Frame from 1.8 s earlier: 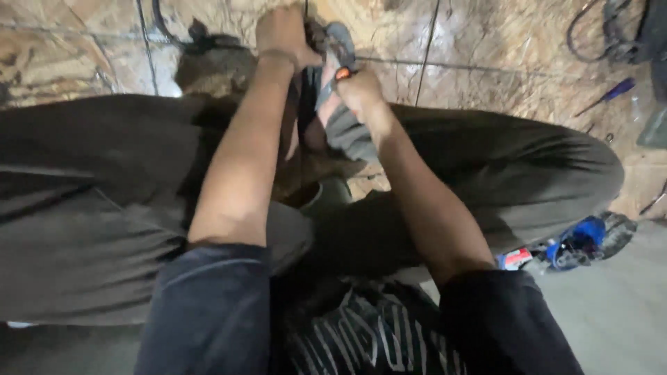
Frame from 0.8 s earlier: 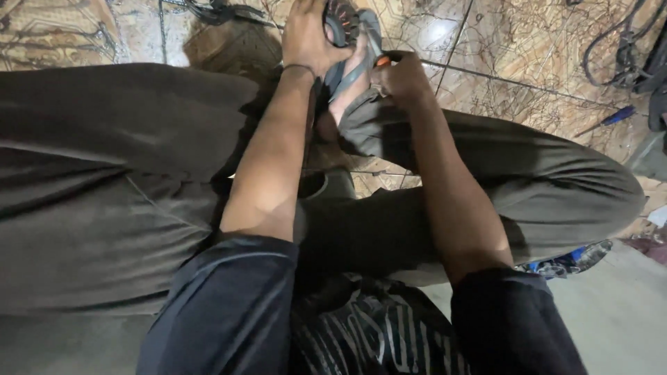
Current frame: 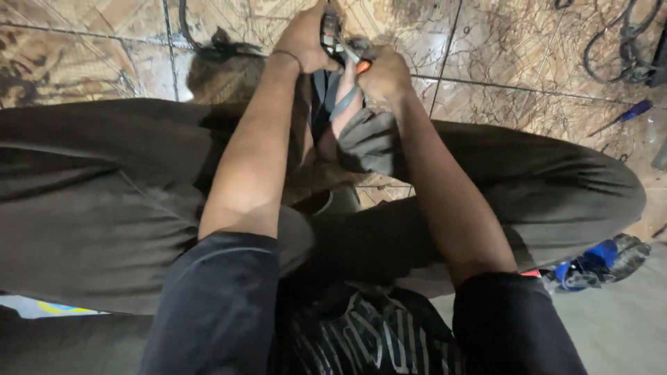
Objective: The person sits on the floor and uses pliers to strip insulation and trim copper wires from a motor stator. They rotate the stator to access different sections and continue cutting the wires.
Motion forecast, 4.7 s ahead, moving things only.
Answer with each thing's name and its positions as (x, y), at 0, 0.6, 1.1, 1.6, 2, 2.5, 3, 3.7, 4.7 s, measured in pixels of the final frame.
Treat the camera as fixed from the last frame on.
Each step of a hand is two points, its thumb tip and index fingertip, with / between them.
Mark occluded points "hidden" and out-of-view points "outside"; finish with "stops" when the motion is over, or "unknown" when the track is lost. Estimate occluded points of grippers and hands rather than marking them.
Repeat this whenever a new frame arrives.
round motor stator with copper windings: (331, 31) (320, 11) (313, 9) (313, 9) outside (313, 1) outside outside outside
orange-handled needle-nose pliers: (362, 65) (342, 32) (323, 26) (328, 31) (323, 32) (332, 44) (332, 31) (341, 22) (344, 22)
left hand: (341, 67)/(333, 1) (299, 23)/outside unknown
right hand: (361, 76)/(357, 75) (352, 55)/(346, 49) (335, 39)/(336, 31) (334, 42)/(335, 37) (326, 43)/(326, 35) (332, 50)/(327, 48) (331, 46)/(332, 49) (328, 17)/(338, 17) (340, 22)/(349, 49)

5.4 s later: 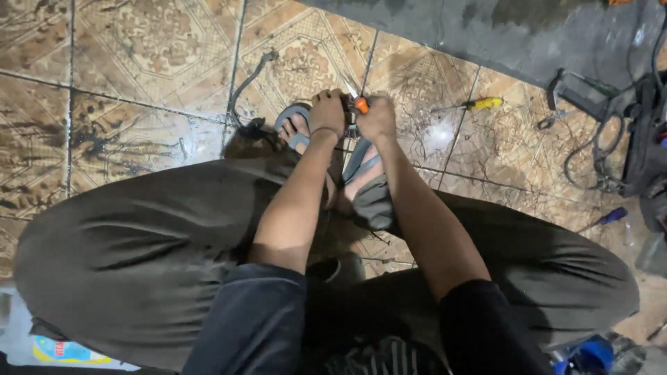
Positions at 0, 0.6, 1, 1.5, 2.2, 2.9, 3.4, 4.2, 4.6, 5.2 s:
round motor stator with copper windings: (347, 109) (358, 115) (402, 96) (613, 249) hidden hidden outside outside outside outside
orange-handled needle-nose pliers: (361, 103) (371, 95) (427, 74) outside outside outside outside (464, 336) (465, 329) (493, 347)
left hand: (338, 108)/(336, 95) (360, 128)/(344, 102) (392, 105)/(394, 68) (519, 203)/(562, 92) unknown
right hand: (355, 112)/(359, 111) (374, 113)/(378, 107) (420, 89)/(419, 91) outside outside outside (474, 363)/(499, 354) (451, 337)/(478, 302) (439, 323)/(454, 315) (452, 333)/(475, 330)

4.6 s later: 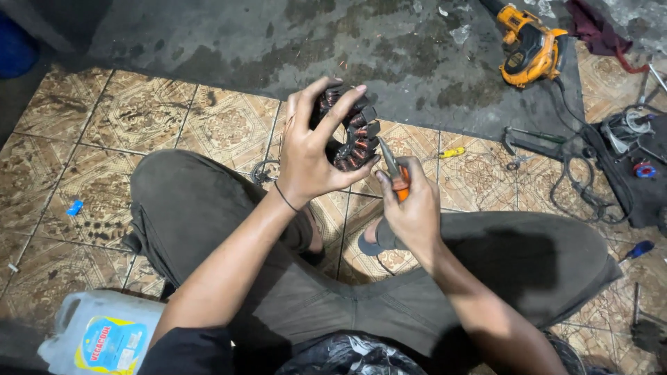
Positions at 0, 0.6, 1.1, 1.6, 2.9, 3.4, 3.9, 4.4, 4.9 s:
round motor stator with copper windings: (347, 128) (356, 130) (351, 138) (357, 143) (349, 128) (351, 143) (358, 144) (352, 138) (352, 137)
orange-handled needle-nose pliers: (399, 182) (414, 180) (426, 184) (399, 208) (409, 185) (408, 213) (411, 217) (410, 214) (406, 211)
left hand: (380, 158)/(360, 91) (384, 171)/(374, 86) (355, 152)/(373, 93) (358, 167)/(367, 91) (376, 167)/(367, 89) (373, 185)/(369, 98) (375, 189)/(374, 102) (380, 176)/(371, 100) (383, 174)/(370, 99)
right hand: (380, 178)/(389, 171) (387, 178)/(396, 164) (406, 189)/(406, 168) (382, 226)/(381, 194) (380, 191)/(383, 187) (378, 219)/(383, 210) (381, 225)/(384, 213) (388, 224)/(395, 217) (386, 220)/(387, 211)

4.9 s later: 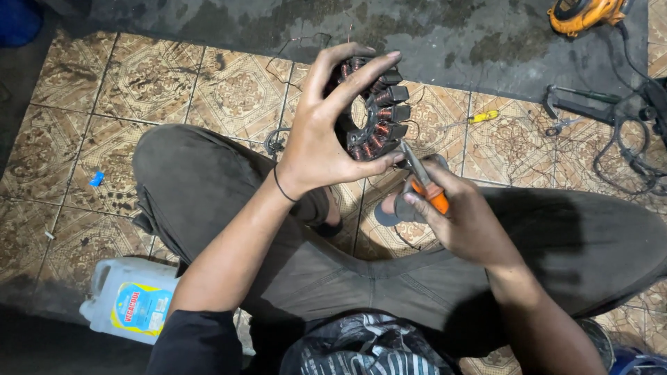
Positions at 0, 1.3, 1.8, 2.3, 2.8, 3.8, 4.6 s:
round motor stator with copper windings: (369, 110) (371, 107) (361, 135) (351, 144) (351, 144) (361, 140) (360, 139)
orange-handled needle-nose pliers: (430, 192) (420, 174) (394, 142) hidden hidden (384, 172) (389, 147)
left hand: (405, 154)/(392, 60) (399, 138)/(385, 61) (381, 142)/(354, 116) (352, 89)/(353, 84) (363, 104)/(371, 103) (358, 131)/(368, 130) (358, 134)/(361, 135)
right hand: (407, 201)/(409, 191) (399, 171)/(400, 150) (395, 147)/(394, 141) (374, 157)/(375, 149) (380, 158)/(382, 158) (376, 187)/(377, 185) (385, 150)/(384, 153)

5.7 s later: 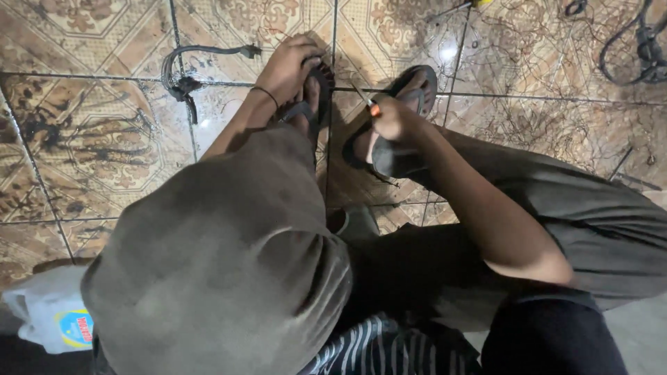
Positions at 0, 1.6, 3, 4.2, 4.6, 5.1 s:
orange-handled needle-nose pliers: (373, 108) (350, 88) (345, 93) (354, 84) (347, 88) (347, 95)
left hand: (319, 57)/(323, 53) (316, 65)/(323, 60) (316, 66)/(320, 57) (317, 73)/(321, 59) (316, 70)/(323, 56) (322, 69)/(325, 60)
right hand: (381, 126)/(374, 120) (349, 95)/(341, 94) (350, 93)/(349, 104) (348, 83)/(344, 85) (346, 86)/(342, 86) (345, 102)/(344, 97)

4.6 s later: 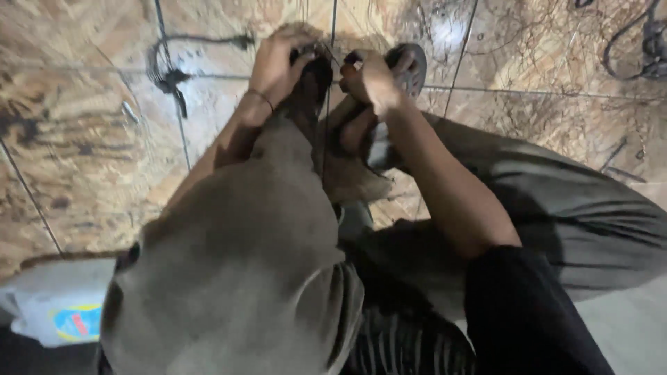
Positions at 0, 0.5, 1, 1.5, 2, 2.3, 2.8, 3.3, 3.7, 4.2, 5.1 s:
round motor stator with copper windings: (312, 56) (315, 52) (313, 52) (310, 52) (315, 51) (315, 52) (319, 53) (315, 46) (326, 17) (314, 44) (328, 13)
orange-handled needle-nose pliers: (346, 71) (345, 79) (346, 79) (346, 79) (346, 79) (341, 74) (341, 73) (341, 73) (316, 49) (475, 63) (397, 50)
left hand: (313, 51)/(321, 36) (319, 50)/(323, 40) (336, 87)/(338, 77) (315, 46)/(319, 34) (319, 46)/(322, 33) (321, 48)/(323, 34) (324, 44)/(327, 34) (322, 40)/(327, 30) (327, 13)/(328, 16) (320, 42)/(326, 30) (313, 18)/outside
right hand: (345, 69)/(341, 69) (343, 87)/(342, 80) (327, 136)/(334, 144) (328, 113)/(332, 105) (341, 94)/(350, 83) (334, 82)/(346, 80) (339, 88)/(342, 89) (340, 83)/(348, 74) (315, 67)/(326, 55) (484, 33)/(474, 42) (393, 58)/(379, 50)

